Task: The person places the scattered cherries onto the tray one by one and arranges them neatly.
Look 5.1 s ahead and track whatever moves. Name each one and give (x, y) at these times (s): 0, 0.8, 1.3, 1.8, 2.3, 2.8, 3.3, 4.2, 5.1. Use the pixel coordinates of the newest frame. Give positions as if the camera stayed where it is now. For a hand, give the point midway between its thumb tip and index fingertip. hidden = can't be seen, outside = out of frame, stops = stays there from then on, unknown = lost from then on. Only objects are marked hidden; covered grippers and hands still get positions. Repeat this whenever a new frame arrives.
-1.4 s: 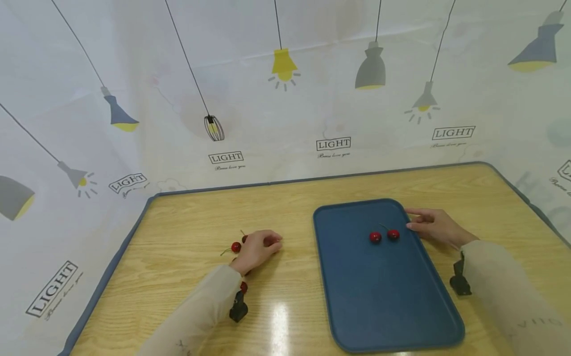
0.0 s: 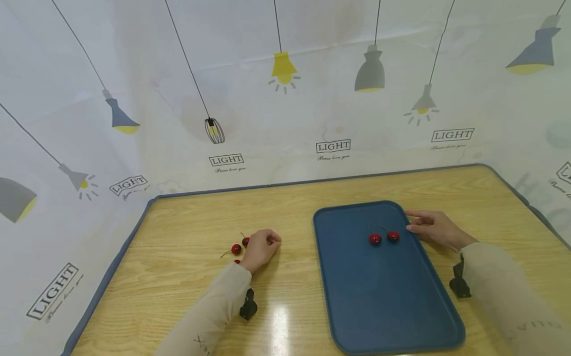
red cherry: hidden (277, 257) (292, 258) (312, 257) (333, 256) (347, 241) (357, 243) stops
left hand: (282, 239) (288, 238) (297, 237) (313, 237) (336, 234) (347, 221) (355, 224) stops

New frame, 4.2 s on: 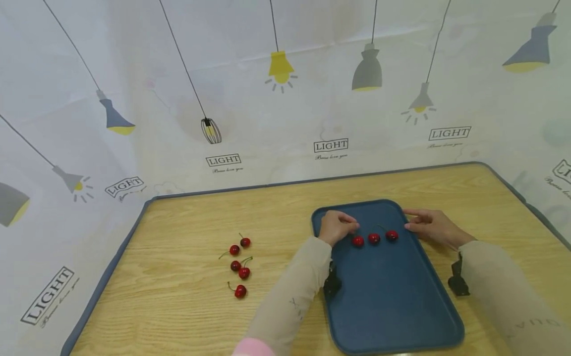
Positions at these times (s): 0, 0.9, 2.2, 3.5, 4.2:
left hand: (355, 223) (357, 221) (357, 222) (352, 217) (323, 217)

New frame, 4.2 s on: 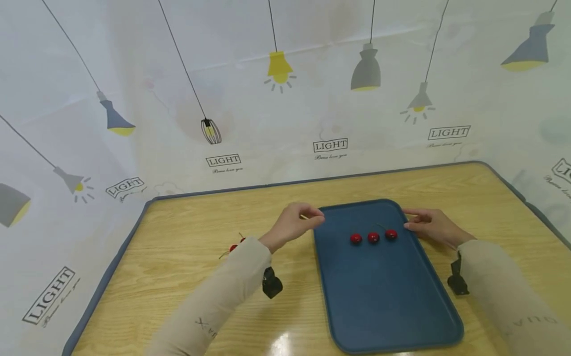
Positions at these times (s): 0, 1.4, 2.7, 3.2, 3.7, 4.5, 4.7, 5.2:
red cherry: (244, 272) (244, 272) (243, 274) (246, 275) (256, 266) (292, 257) (307, 255) (328, 239)
left hand: (323, 217) (254, 256) (256, 258) (258, 256) (262, 248) (296, 237) (310, 234) (329, 220)

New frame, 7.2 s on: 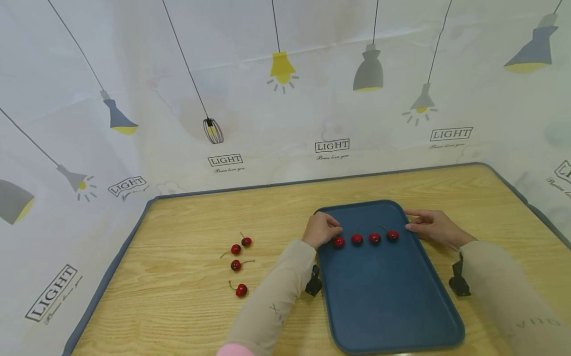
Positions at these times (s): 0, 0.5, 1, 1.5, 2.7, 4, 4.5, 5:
left hand: (338, 225) (339, 225) (339, 226) (338, 225) (288, 233) (235, 279) (237, 279) (240, 276)

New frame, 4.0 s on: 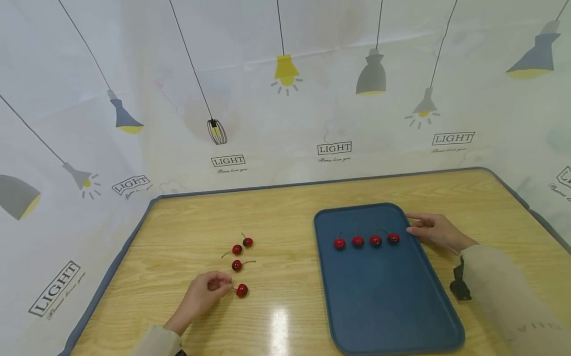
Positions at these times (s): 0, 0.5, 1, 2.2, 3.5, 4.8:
red cherry: (242, 290) (241, 291) (241, 290) (235, 296) (238, 296) (262, 288)
left hand: (236, 279) (238, 278) (241, 276) (239, 277) (240, 278) (262, 267)

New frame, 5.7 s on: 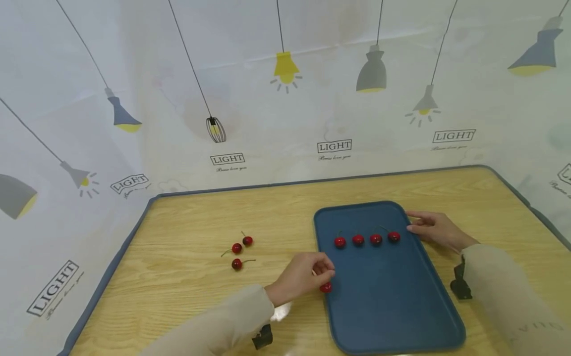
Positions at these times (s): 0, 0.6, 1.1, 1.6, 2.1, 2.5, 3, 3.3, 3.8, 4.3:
red cherry: (326, 287) (377, 282) (402, 277) (408, 275) (414, 275) (415, 275) (414, 273) stops
left hand: (332, 270) (375, 259) (397, 254) stops

